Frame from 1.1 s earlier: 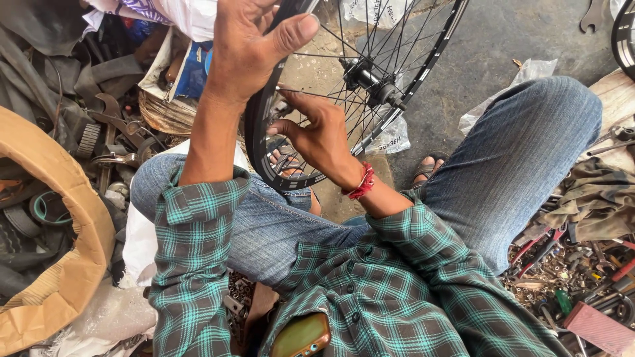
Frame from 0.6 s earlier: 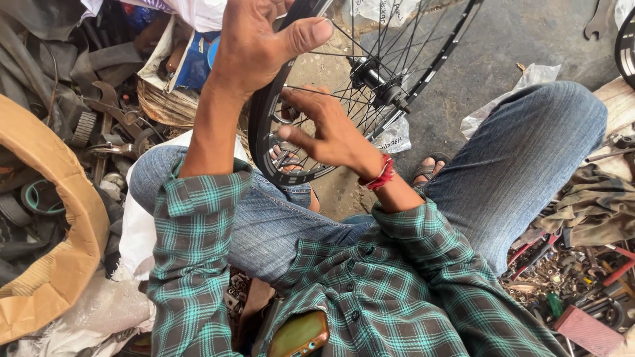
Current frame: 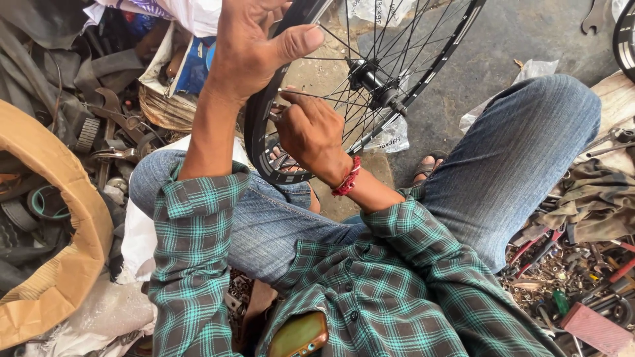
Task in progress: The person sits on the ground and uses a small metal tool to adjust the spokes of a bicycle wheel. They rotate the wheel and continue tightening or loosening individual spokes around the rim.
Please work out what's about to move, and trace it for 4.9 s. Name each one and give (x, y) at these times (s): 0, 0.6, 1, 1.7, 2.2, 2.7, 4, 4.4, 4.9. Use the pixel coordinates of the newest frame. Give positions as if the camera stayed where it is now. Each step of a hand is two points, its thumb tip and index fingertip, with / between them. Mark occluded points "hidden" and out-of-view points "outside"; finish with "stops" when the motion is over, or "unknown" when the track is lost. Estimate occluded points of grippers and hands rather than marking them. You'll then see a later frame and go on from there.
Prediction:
black spoked bicycle wheel: (367, 79) (370, 82) (362, 82) (366, 79) (363, 81) (373, 85) (354, 85) stops
small metal spoke wrench: (277, 112) (280, 116) (278, 119) (284, 112) (281, 113) (285, 115) (283, 131) stops
left hand: (314, 42)/(310, 21) (324, 37)/(328, 6) (326, 34)/(327, 2) (320, 29)/(312, 19) (316, 30)/(310, 17) (335, 53)/outside (329, 36)/(319, 8) (333, 36)/(322, 16) (325, 35)/(322, 18)
right hand: (277, 114)/(286, 110) (285, 127)/(287, 117) (281, 119)/(285, 97) (283, 129)/(280, 91) (280, 129)/(292, 124) (287, 133)/(286, 127) (287, 142)/(277, 116) (281, 146)/(277, 115) (281, 149)/(280, 116)

